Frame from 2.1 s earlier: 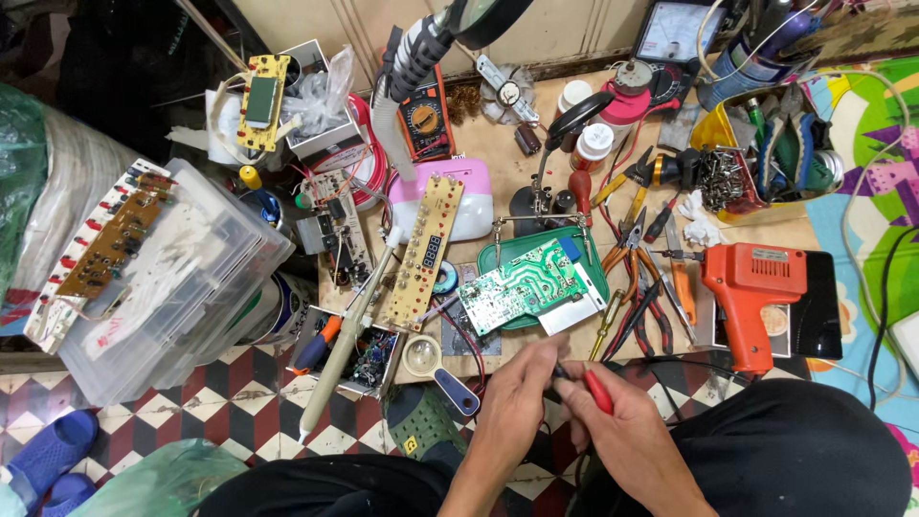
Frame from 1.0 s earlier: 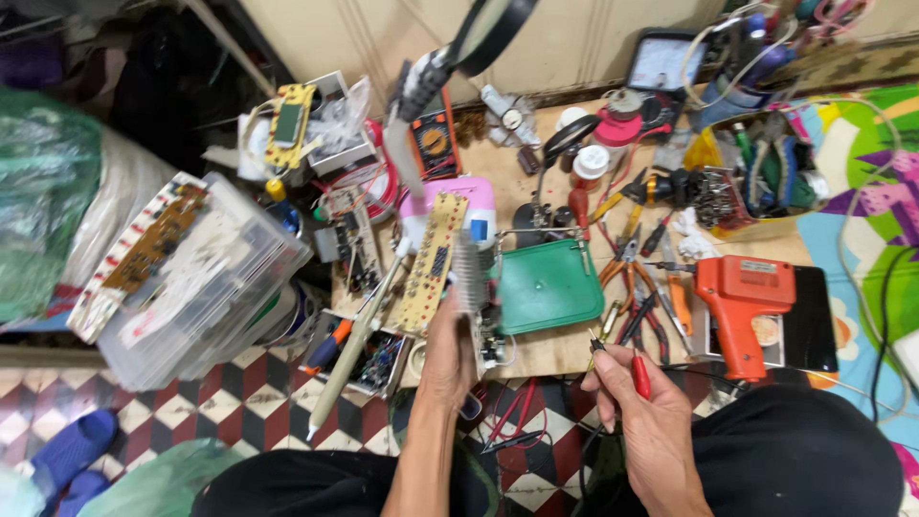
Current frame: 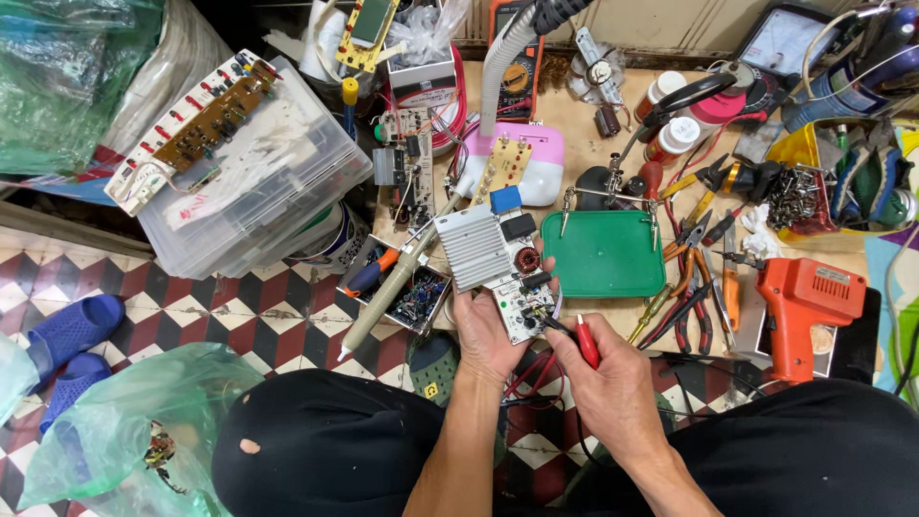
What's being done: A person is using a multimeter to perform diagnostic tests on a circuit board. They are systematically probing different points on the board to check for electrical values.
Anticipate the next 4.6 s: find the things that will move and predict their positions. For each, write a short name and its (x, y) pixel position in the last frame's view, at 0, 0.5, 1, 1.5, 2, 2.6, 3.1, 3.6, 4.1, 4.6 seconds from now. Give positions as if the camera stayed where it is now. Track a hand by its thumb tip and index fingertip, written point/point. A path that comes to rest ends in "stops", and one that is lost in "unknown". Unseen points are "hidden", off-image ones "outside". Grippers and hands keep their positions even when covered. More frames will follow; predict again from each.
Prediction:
red and black alligator clip leads: (574, 336) (571, 352) (559, 355) (561, 355) (598, 354) (595, 314) (579, 322) (575, 322) (576, 323) (592, 323)
left hand: (476, 267)/(523, 242) (458, 267)/(516, 241) (450, 267)/(490, 239) (455, 274)/(482, 253) (472, 275)/(481, 254) (484, 261)/(477, 268) (477, 270)/(493, 266) (480, 269)/(485, 267) (501, 244)/(494, 246) (503, 272)/(502, 277)
right hand: (553, 336)/(558, 343) (550, 350)/(577, 375) (542, 354)/(567, 373) (545, 356)/(570, 373) (576, 347)/(584, 366) (579, 319)/(578, 313) (566, 326)/(570, 327) (562, 323)/(574, 339) (561, 325)/(566, 321) (574, 329)/(581, 303)

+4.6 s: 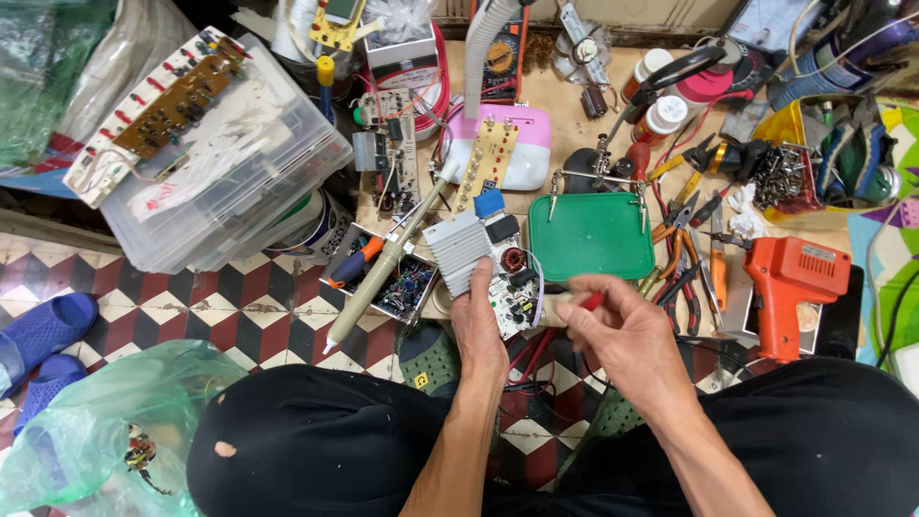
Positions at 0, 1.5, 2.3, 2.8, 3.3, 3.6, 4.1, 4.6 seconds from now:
green and white circuit board with heatsink: (488, 264) (474, 265) (476, 263) (474, 262) (523, 234) (601, 243) (598, 257) (631, 254)
red and black alligator clip leads: (583, 306) (533, 300) (530, 296) (528, 295) (529, 301) hidden hidden hidden
left hand: (491, 256)/(490, 262) (489, 266)/(484, 259) (494, 258)/(488, 253) (485, 264)/(484, 261) (531, 256)/(509, 251) (568, 270)/(568, 227) (586, 280)/(594, 238) (521, 281)/(501, 255)
right hand: (565, 313)/(571, 287) (542, 311)/(546, 305) (537, 302)/(547, 304) (562, 276)/(560, 266) (641, 287)/(635, 272) (654, 282)/(642, 270) (622, 289)/(620, 281) (658, 359)/(634, 337)

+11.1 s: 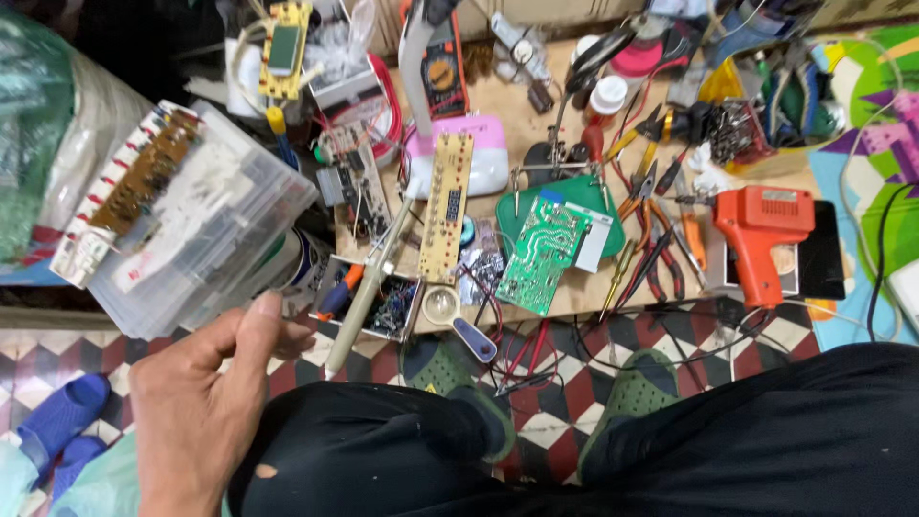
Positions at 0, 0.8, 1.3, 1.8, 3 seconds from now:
red and black multimeter probes: (530, 368) (515, 375) (495, 360) (500, 376) (519, 372)
left hand: (272, 301)/(305, 333) (349, 352)/(340, 297) (361, 365)/(341, 323) (468, 420)/(463, 431) (496, 350)/(494, 357)
right hand: (876, 393)/(856, 383) (527, 428)/(522, 391) (519, 383)/(520, 395) (506, 400)/(516, 358) (542, 380)/(550, 386)

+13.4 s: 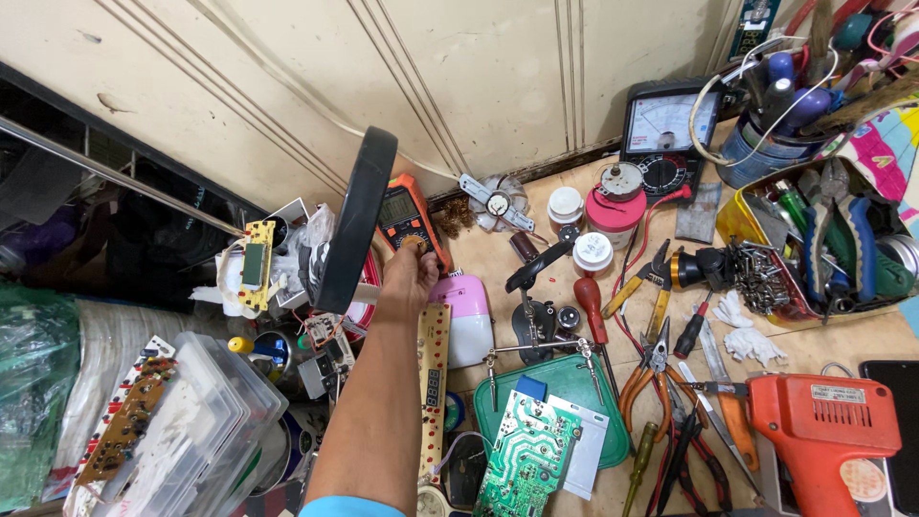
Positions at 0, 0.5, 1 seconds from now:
left hand: (414, 244)/(422, 251) (418, 248)/(425, 255) (344, 407)/(370, 364)

